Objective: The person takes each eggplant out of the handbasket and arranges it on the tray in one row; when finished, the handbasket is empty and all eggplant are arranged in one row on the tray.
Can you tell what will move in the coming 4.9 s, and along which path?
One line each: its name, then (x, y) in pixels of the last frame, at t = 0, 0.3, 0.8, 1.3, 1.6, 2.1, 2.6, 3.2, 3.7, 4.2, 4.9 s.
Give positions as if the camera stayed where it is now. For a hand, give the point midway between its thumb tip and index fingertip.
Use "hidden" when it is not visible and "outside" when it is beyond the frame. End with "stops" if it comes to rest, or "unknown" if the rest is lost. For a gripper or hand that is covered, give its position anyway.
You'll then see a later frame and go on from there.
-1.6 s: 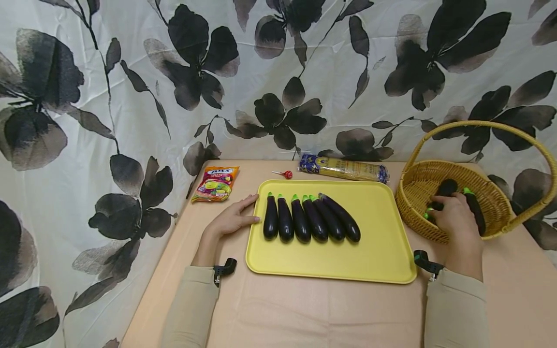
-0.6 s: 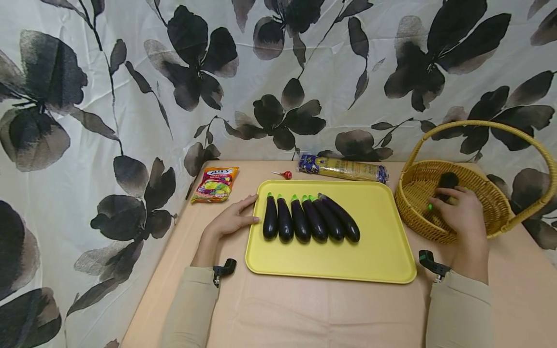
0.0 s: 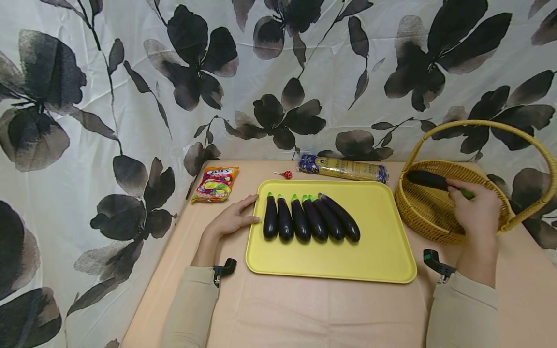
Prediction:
dark purple eggplant with green stem: (436, 182) (438, 175) (417, 172) (411, 172) (406, 174) (396, 190) (386, 197) (367, 197) (362, 195) (363, 200) (358, 207)
right hand: (453, 182) (458, 174) (440, 172) (433, 168) (428, 168) (410, 176) (390, 185) (367, 187) (356, 191) (356, 195) (351, 201)

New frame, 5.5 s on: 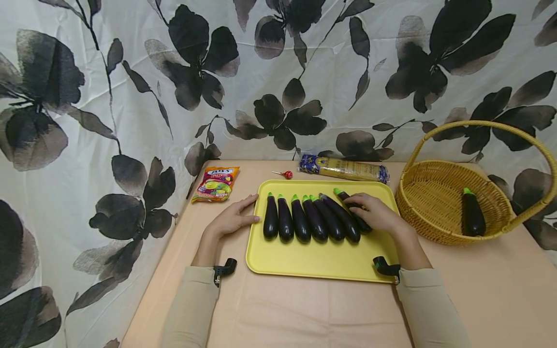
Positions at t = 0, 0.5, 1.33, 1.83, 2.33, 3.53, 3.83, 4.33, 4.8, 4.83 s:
dark purple eggplant with green stem: (473, 213) (473, 213) (473, 213) (473, 213) hidden (462, 209) (458, 210) (450, 208) (450, 205) (452, 204)
right hand: (347, 205) (344, 204) (370, 185) (402, 178) (428, 181) (463, 198) (462, 199) (449, 202) stops

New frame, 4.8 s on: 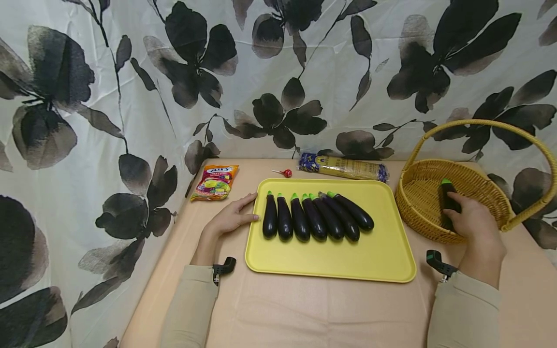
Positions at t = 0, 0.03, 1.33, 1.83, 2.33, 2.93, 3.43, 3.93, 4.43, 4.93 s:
dark purple eggplant with green stem: (450, 204) (452, 203) (427, 187) (411, 184) (394, 186) (375, 194) (371, 201) (371, 208) stops
right hand: (449, 200) (450, 199) (431, 189) (413, 188) (395, 188) (374, 195) (369, 201) (367, 208) stops

